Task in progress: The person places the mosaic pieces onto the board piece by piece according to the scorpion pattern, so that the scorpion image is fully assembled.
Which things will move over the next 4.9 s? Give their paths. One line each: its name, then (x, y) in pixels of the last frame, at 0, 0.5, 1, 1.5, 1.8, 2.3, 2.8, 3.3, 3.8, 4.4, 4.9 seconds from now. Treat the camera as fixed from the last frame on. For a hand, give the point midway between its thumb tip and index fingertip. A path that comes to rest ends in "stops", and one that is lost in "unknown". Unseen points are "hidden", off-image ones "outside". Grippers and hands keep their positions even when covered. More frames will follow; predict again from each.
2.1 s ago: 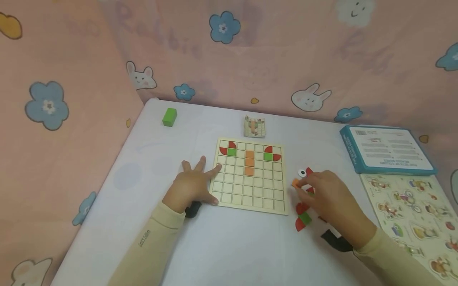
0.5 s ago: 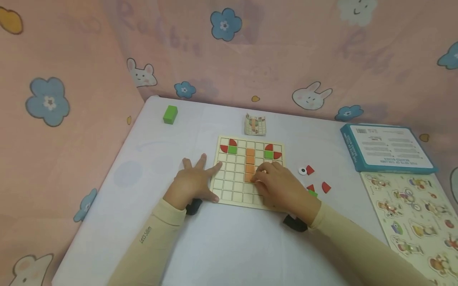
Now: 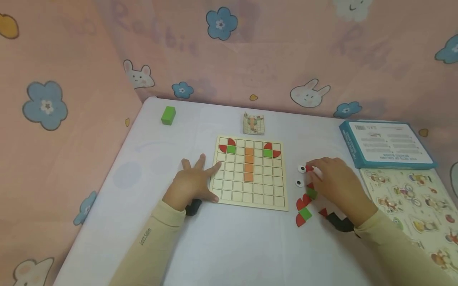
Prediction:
red quarter-circle tile: (309, 168) (308, 168) (308, 166) (309, 168) (310, 167) (254, 149) (239, 151) stops
right hand: (310, 172) (313, 174) (312, 173) (316, 174) (318, 171) (262, 150) (246, 152) (254, 153) (306, 161) (328, 189) (323, 185)

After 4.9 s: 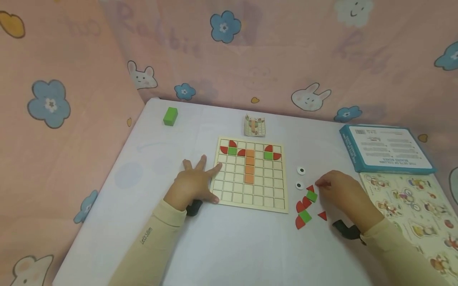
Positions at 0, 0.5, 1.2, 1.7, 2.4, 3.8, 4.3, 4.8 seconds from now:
red quarter-circle tile: (318, 183) (321, 178) (319, 172) (262, 153) stops
green square tile: (312, 196) (312, 196) (312, 196) hidden hidden (315, 193) (319, 182) (263, 163)
right hand: (323, 188) (324, 184) (322, 177) (269, 157) (264, 158) (322, 201) (322, 185) (271, 167)

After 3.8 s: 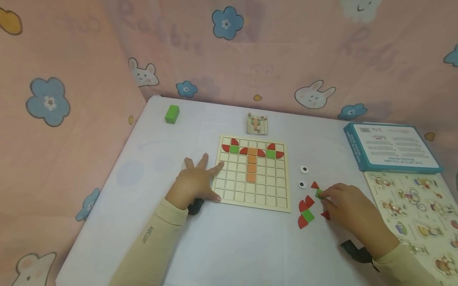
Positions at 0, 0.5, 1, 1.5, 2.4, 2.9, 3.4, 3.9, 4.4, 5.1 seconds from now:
green square tile: (318, 193) (322, 181) (265, 162) (261, 161) stops
green square tile: (308, 215) (308, 215) (308, 215) (308, 215) (308, 215) (307, 218) (289, 176) (242, 159) stops
right hand: (326, 201) (325, 184) (273, 166) (269, 165) (315, 204) (313, 225) (294, 183) (251, 162) (256, 157) (320, 188)

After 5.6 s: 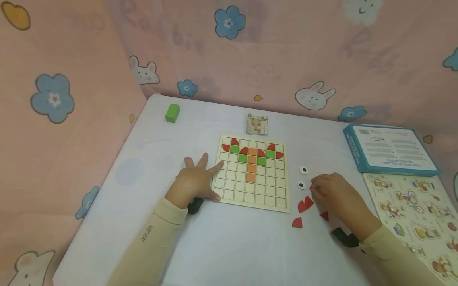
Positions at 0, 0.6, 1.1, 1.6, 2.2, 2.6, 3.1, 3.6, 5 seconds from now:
red triangle tile: (312, 187) (266, 188) (258, 191) stops
red triangle tile: (324, 215) (324, 215) (324, 215) (324, 215) (324, 215) (323, 214) (321, 212) (262, 201) (260, 198)
right hand: (315, 190) (272, 191) (266, 194) (268, 195) (317, 197) (327, 218) (325, 213) (271, 204) (315, 200)

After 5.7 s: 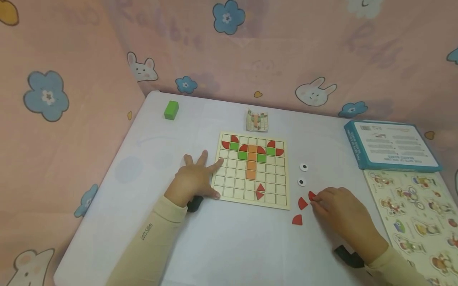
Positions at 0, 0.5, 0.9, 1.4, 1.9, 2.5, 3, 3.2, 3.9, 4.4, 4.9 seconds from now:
red quarter-circle tile: (312, 195) (312, 193) (312, 192) (305, 177) (253, 166) (253, 166) (259, 167) stops
right hand: (318, 204) (316, 197) (317, 196) (308, 182) (267, 173) (262, 170) (268, 171) (267, 172) (272, 169) (303, 198) (308, 199)

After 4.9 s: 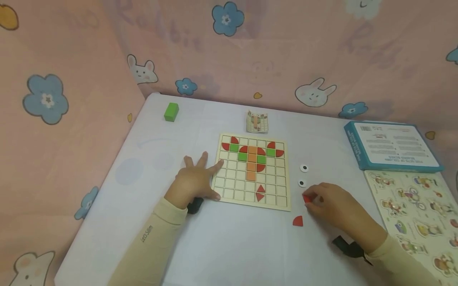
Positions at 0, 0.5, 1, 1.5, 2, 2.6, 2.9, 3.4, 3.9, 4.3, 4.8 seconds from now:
red quarter-circle tile: (307, 199) (254, 160) (240, 166) stops
red quarter-circle tile: (298, 221) (298, 221) (298, 221) (298, 221) (298, 221) (294, 217) (281, 184) (250, 186) stops
right hand: (309, 200) (260, 165) (246, 168) (259, 168) (305, 216) (301, 215) (287, 186) (259, 188) (261, 191) (263, 191) (309, 164)

